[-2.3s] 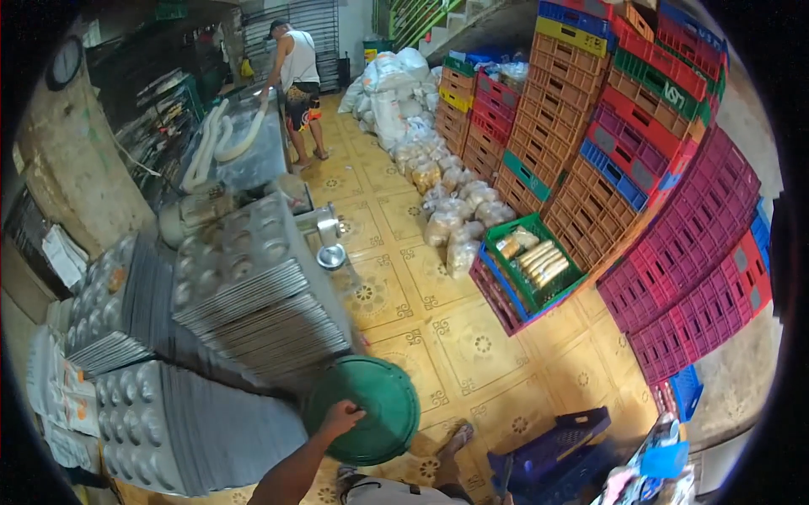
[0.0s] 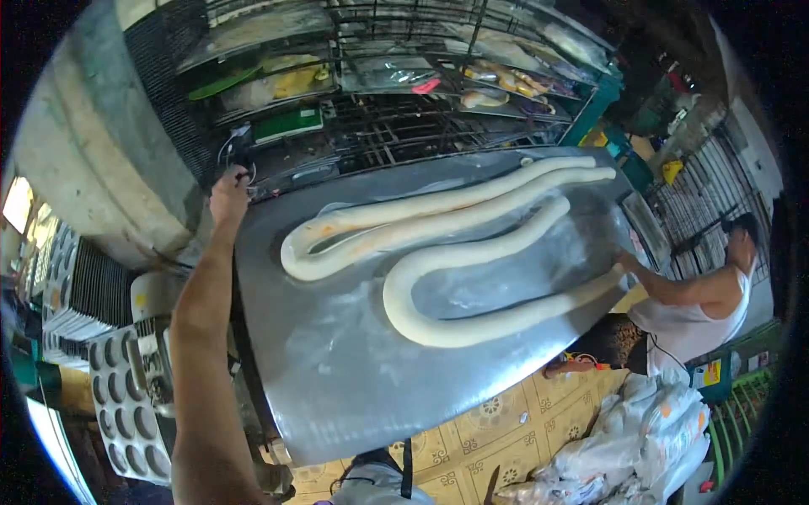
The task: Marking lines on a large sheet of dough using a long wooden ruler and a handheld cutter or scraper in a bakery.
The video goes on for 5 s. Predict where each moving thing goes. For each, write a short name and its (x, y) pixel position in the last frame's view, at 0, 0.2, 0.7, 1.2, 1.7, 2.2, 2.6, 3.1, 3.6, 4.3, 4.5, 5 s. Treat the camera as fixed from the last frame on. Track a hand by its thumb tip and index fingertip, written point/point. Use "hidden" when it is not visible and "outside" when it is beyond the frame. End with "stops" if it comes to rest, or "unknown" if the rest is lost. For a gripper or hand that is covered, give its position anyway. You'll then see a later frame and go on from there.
knife with wooden handle: hidden (518, 479) (533, 444) (460, 430) outside outside outside (105, 480) (93, 454) (100, 447) (119, 459) (97, 472)
left hand: (245, 177)/(242, 172) (270, 159)/(267, 152) (298, 226)/(299, 219) outside outside outside outside outside outside outside outside (94, 468)/(96, 466)
right hand: (480, 503)/(478, 497) (502, 503)/(501, 498) (521, 471)/(522, 466) (467, 441)/(472, 440) outside outside outside (104, 480)/(111, 484) (92, 455)/(100, 458) (98, 448)/(106, 450) (116, 458)/(123, 461) (91, 463)/(95, 474)

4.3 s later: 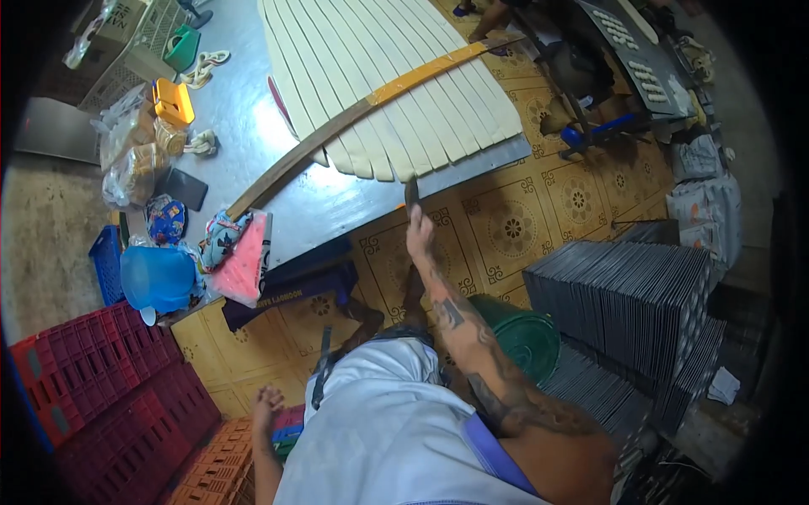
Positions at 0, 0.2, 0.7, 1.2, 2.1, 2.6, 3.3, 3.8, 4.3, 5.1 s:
knife with wooden handle: (413, 206) (420, 271) (396, 281) (387, 205) (393, 245) (392, 268) (388, 225) (416, 278) (363, 276) (375, 220)
left hand: (268, 389)/(273, 386) (257, 365)/(259, 361) (387, 254)/(386, 244) (323, 340)/(323, 341) (284, 382)/(286, 380) (343, 304)/(342, 297) (338, 270)/(339, 266) (317, 357)/(316, 352) (355, 262)/(355, 250) (310, 382)/(310, 379)
right hand: (418, 214)/(414, 225) (421, 266)/(421, 280) (412, 260)/(399, 294) (389, 202)/(386, 223) (397, 249)/(394, 260) (395, 264)/(401, 287) (390, 230)/(391, 254) (419, 274)/(422, 288) (373, 274)/(376, 299) (382, 225)/(379, 245)

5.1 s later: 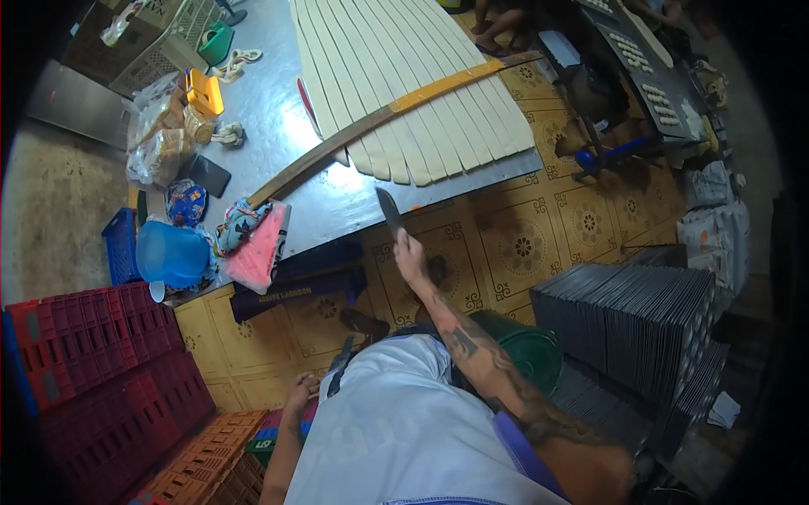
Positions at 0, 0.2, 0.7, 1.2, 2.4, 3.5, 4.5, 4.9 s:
knife with wooden handle: (396, 225) (403, 240) (409, 308) (396, 230) (412, 293) (380, 230) (466, 223) (545, 159)
left hand: (314, 376)/(314, 374) (314, 354)/(313, 352) (384, 289)/(388, 288) (353, 276)/(354, 272) (376, 284)/(379, 277) (308, 351)/(309, 345) (484, 188)/(480, 189) (528, 167)/(522, 163)
right hand: (401, 229)/(397, 249) (404, 238)/(402, 253) (417, 301)/(418, 338) (396, 237)/(394, 258) (413, 288)/(424, 312) (389, 244)/(383, 259) (463, 281)/(472, 232) (528, 197)/(541, 181)

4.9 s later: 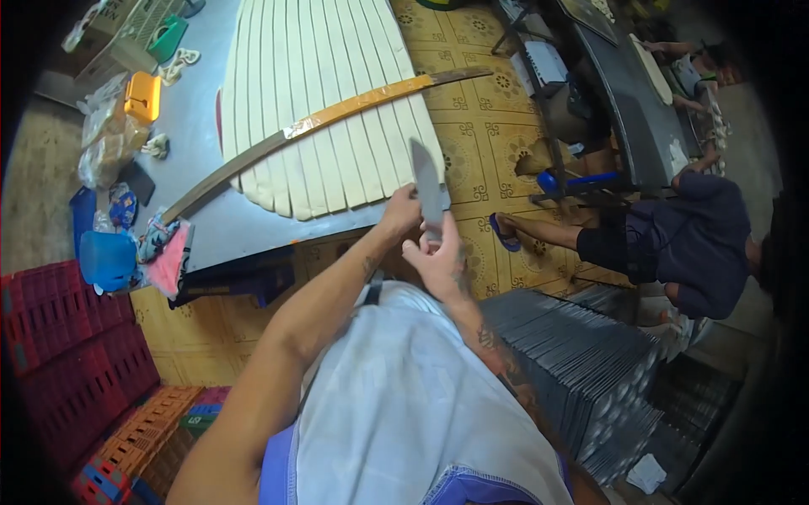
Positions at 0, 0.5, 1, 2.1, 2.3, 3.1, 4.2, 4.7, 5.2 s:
knife with wooden handle: (430, 202) (505, 121) (524, 72) (436, 92) (464, 109) (524, 145) (526, 162) stops
long wooden ruler with yellow tape: (303, 126) (303, 126) (303, 126) (315, 138) (333, 145) (372, 164) (386, 187) stops
left hand: (430, 198)/(428, 191) (439, 138)/(438, 136) (413, 213)/(407, 211) (429, 182)/(393, 190) (434, 185)/(392, 191) (334, 197)/(311, 227) (422, 179)/(352, 190) (417, 185)/(347, 196) (411, 186)/(339, 196)
right hand: (395, 247)/(422, 225) (524, 131)/(504, 140) (537, 82)/(517, 81) (458, 105)/(441, 94) (482, 122)/(467, 109) (534, 153)/(521, 140) (543, 172)/(528, 158) stops

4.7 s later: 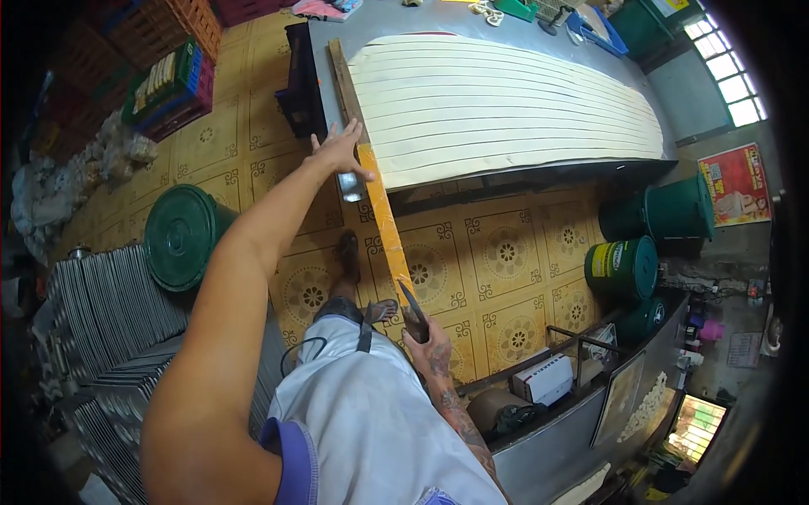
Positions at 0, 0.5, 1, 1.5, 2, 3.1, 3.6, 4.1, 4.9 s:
knife with wooden handle: (415, 311) (416, 310) (465, 269) (381, 108) (343, 68) (400, 246) (430, 284) (428, 267) (441, 260)
long wooden ruler with yellow tape: (374, 183) (375, 182) (374, 181) (362, 143) (364, 159) (369, 207) (382, 163) (383, 159) (381, 168)
left hand: (371, 183)/(358, 124) (368, 176)/(357, 117) (373, 181)/(361, 118) (371, 188)/(360, 126) (370, 185)/(358, 125) (386, 191)/(395, 136) (387, 155)/(377, 120) (392, 153)/(380, 121) (378, 163)/(363, 102)
right hand: (407, 333)/(419, 316) (407, 333)/(420, 315) (455, 287)/(471, 268) (385, 131)/(392, 108) (344, 95)/(351, 72) (407, 276)/(408, 244) (408, 311)/(424, 287) (415, 308)/(429, 278) (423, 291)/(440, 260)

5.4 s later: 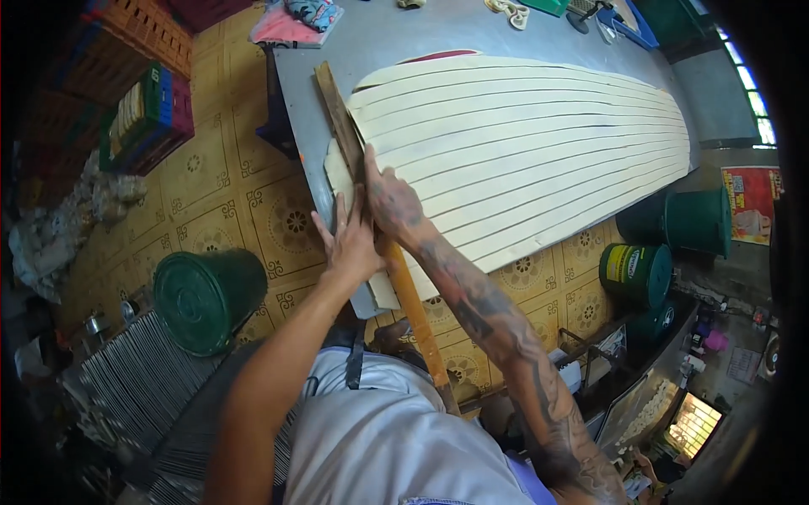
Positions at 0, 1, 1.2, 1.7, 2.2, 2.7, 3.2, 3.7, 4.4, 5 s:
knife with wooden handle: (362, 143) (408, 284) (413, 297) (445, 349) (468, 321) (460, 333) (461, 339) (461, 337) (378, 113) (375, 151)
long wooden ruler with yellow tape: (386, 237) (382, 256) (397, 269) (394, 260) (406, 218) (407, 234) (411, 247) (410, 247) (398, 217) (399, 244)
left hand: (393, 270)/(368, 193) (388, 250)/(378, 183) (424, 284)/(437, 219) (384, 249)/(365, 221) unknown
right hand: (373, 190)/(377, 148) (416, 316)/(413, 282) (418, 321)/(419, 288) (434, 387)/(446, 364) (450, 367)/(461, 349) (443, 379)/(456, 356) (444, 381)/(458, 356) (445, 378)/(457, 354) (387, 159)/(392, 115) (382, 194)/(387, 153)

